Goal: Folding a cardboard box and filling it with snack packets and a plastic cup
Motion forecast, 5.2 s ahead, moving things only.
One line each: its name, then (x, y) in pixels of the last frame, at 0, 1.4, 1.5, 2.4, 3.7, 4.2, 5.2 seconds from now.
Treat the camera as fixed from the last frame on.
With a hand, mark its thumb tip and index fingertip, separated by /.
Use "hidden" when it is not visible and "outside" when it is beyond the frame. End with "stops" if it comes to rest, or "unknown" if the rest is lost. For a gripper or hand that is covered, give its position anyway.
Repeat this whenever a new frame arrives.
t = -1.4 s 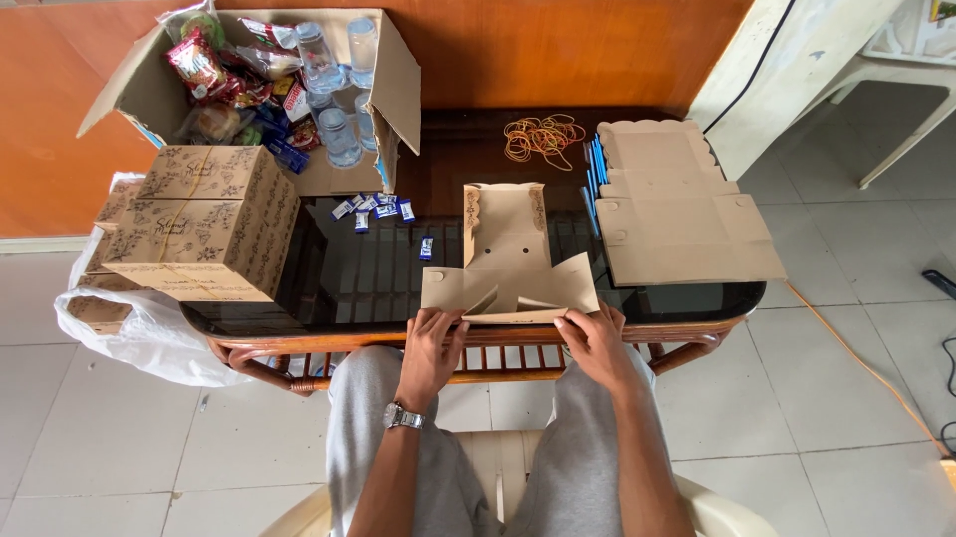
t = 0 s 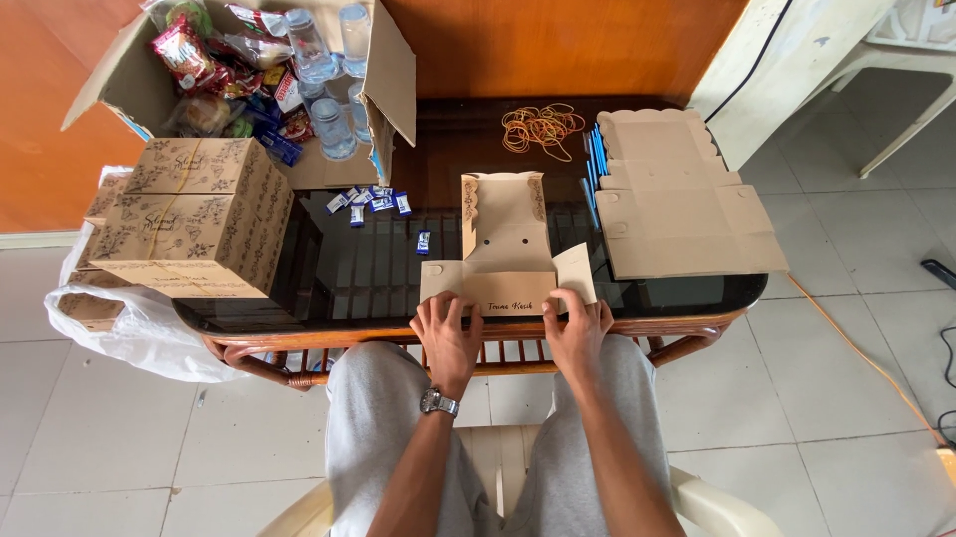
left hand: (473, 308)/(471, 306) (461, 312)/(466, 310) (460, 313)/(466, 309) (458, 319)/(438, 304) (463, 316)/(453, 292) (456, 313)/(447, 288) (451, 312)/(445, 291)
right hand: (544, 306)/(553, 295) (558, 310)/(550, 290) (558, 310)/(550, 292) (566, 305)/(586, 308) (492, 289)/(496, 279) (476, 276)/(495, 287) (468, 305)/(487, 316)

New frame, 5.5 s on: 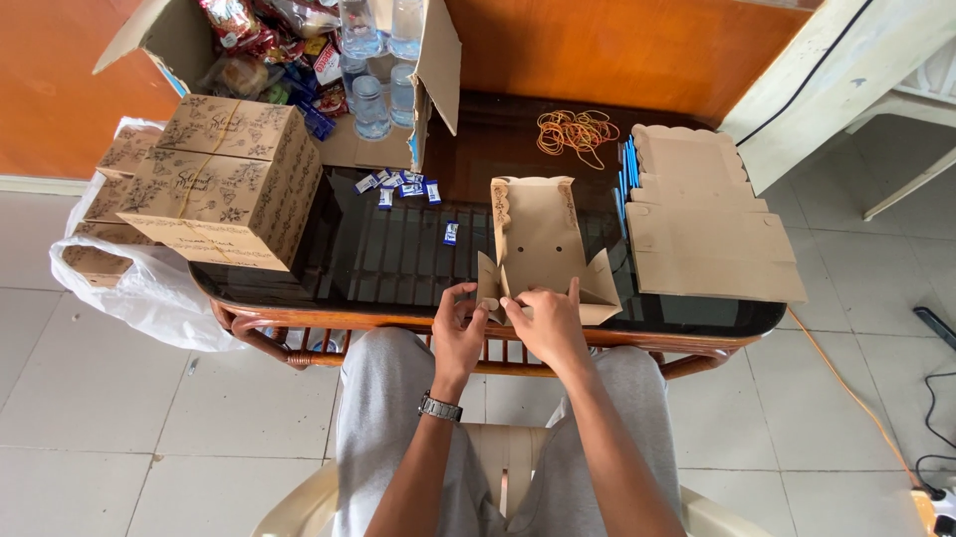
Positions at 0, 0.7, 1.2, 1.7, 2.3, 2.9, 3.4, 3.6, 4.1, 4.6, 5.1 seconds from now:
left hand: (481, 307)/(475, 286) (497, 306)/(485, 288) (498, 308)/(483, 289) (498, 306)/(490, 294) (497, 302)/(490, 295) (502, 308)/(482, 287) (498, 307)/(493, 299) (492, 303)/(487, 300) (555, 309)/(543, 318) (589, 315)/(571, 315) (570, 316)/(572, 312)
right hand: (504, 299)/(511, 310) (507, 297)/(510, 306) (506, 295)/(510, 304) (505, 309)/(504, 298) (504, 299)/(497, 290) (510, 301)/(497, 291) (511, 300)/(494, 292) (506, 302)/(496, 294) (609, 225)/(619, 226) (601, 316)/(601, 315) (584, 308)/(575, 310)

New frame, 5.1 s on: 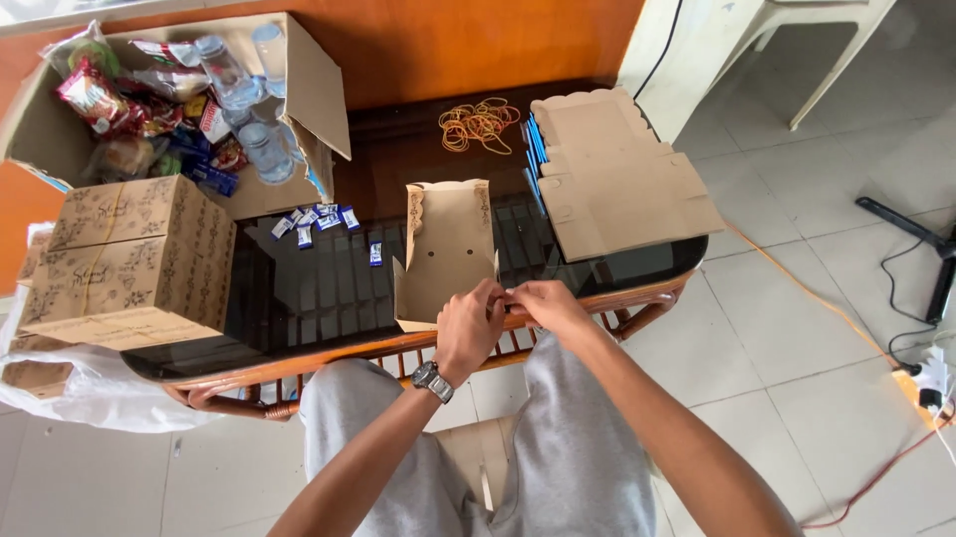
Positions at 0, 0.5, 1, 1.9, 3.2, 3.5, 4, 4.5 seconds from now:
brown cardboard snack box with scalloped lid: (450, 261) (440, 255) (435, 257) (434, 256) (421, 258) (420, 257) (433, 260) (438, 261)
left hand: (498, 304)/(500, 299) (471, 306)/(469, 298) (478, 296)/(475, 290) (485, 293)/(481, 288) (489, 291)/(486, 283) (485, 293)/(486, 286) (428, 273)/(425, 255) (398, 302)/(377, 288)
right hand: (508, 293)/(504, 296) (485, 290)/(482, 301) (501, 290)/(504, 290) (489, 292)/(497, 292) (490, 282)/(492, 290) (481, 287)/(493, 288) (494, 292)/(504, 282) (494, 296)/(503, 289)

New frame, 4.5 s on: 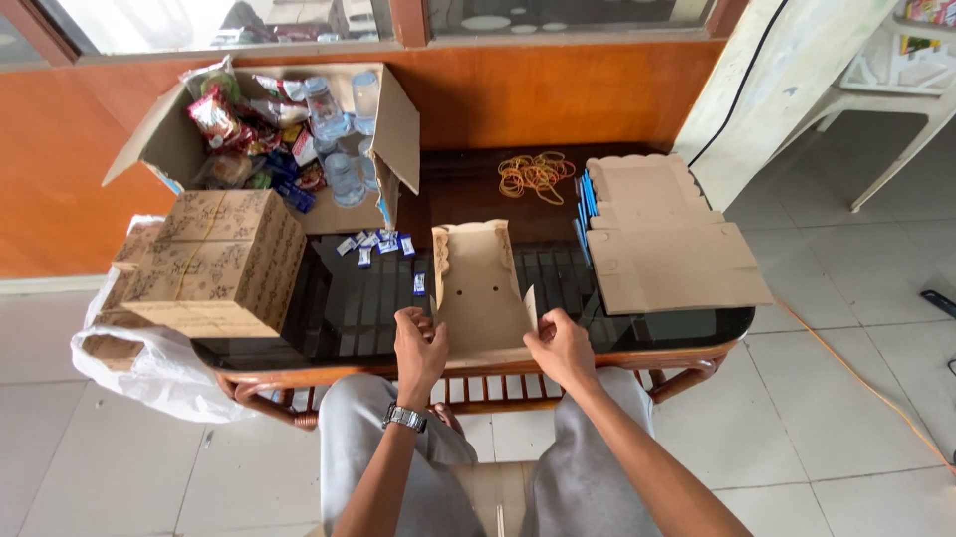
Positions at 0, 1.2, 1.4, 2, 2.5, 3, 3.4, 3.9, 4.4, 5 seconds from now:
brown cardboard snack box with scalloped lid: (481, 295) (480, 291) (484, 292) (479, 293) (489, 275) (480, 275) (490, 274) stops
left hand: (439, 329)/(421, 313) (438, 300)/(458, 290) (438, 299)/(452, 294) (433, 277)/(427, 277) (455, 265)/(434, 253) (445, 273)/(441, 265) (432, 266)/(441, 265) (450, 288)/(434, 282) (441, 297)/(434, 283) (447, 296)/(440, 283)
right hand: (529, 336)/(539, 331) (523, 264)/(506, 279) (522, 276)/(510, 285) (522, 276)/(527, 272) (534, 272)/(536, 260) (494, 266)/(497, 260) (452, 284)/(454, 285) (464, 290)/(461, 290) stops

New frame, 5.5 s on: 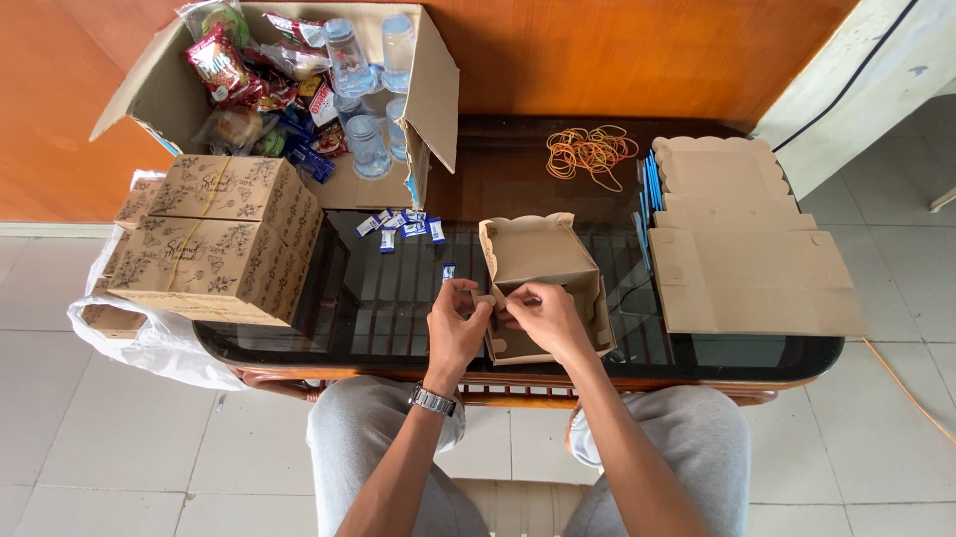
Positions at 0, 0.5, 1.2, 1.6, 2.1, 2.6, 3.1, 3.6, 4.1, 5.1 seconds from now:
brown cardboard snack box with scalloped lid: (544, 286) (545, 286) (551, 289) (552, 293) (552, 293) (551, 292) (557, 292) (553, 292) (556, 294) (524, 286)
left hand: (484, 307)/(477, 289) (483, 307)/(480, 287) (488, 305)/(484, 293) (496, 301)/(494, 294) (502, 305)/(495, 297) (502, 308)/(496, 299) (504, 304)/(497, 300) (508, 310)/(501, 296) (509, 307)/(500, 296) (472, 301)/(467, 297)
right hand: (506, 306)/(503, 305) (506, 298)/(504, 304) (494, 313)/(499, 301) (503, 306)/(504, 299) (510, 305)/(503, 304) (514, 301)/(508, 301) (512, 303)/(502, 309) (520, 304)/(513, 297) (526, 301)/(508, 288) (595, 300)/(605, 291)

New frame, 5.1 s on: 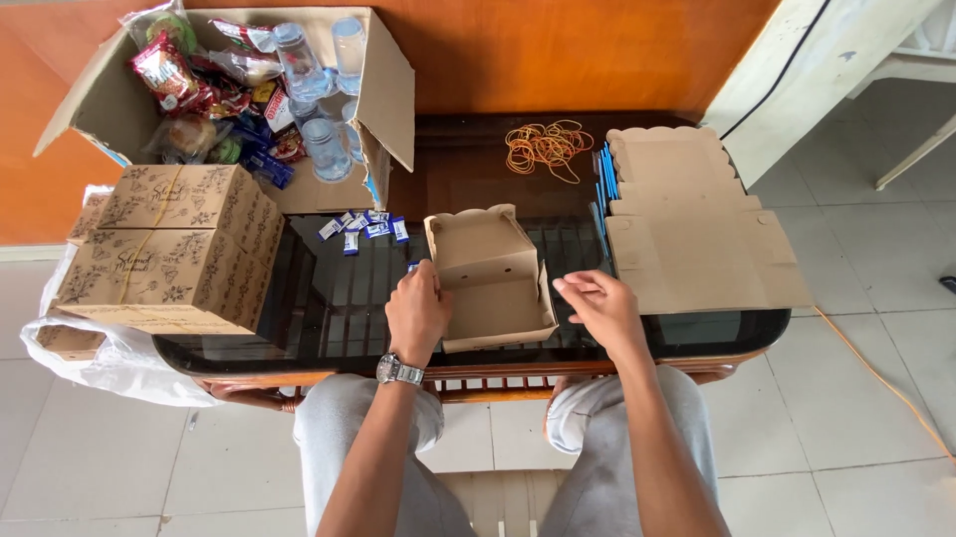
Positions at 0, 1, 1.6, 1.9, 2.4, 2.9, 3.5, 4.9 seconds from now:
left hand: (438, 296)/(432, 293) (529, 289)/(539, 265) (541, 293)/(542, 274) (534, 284)/(542, 271) (540, 286)/(537, 271) (537, 285)/(536, 272) (538, 286)/(535, 272) (528, 283)/(538, 272)
right hand: (554, 287)/(564, 278) (555, 275)/(549, 281) stops

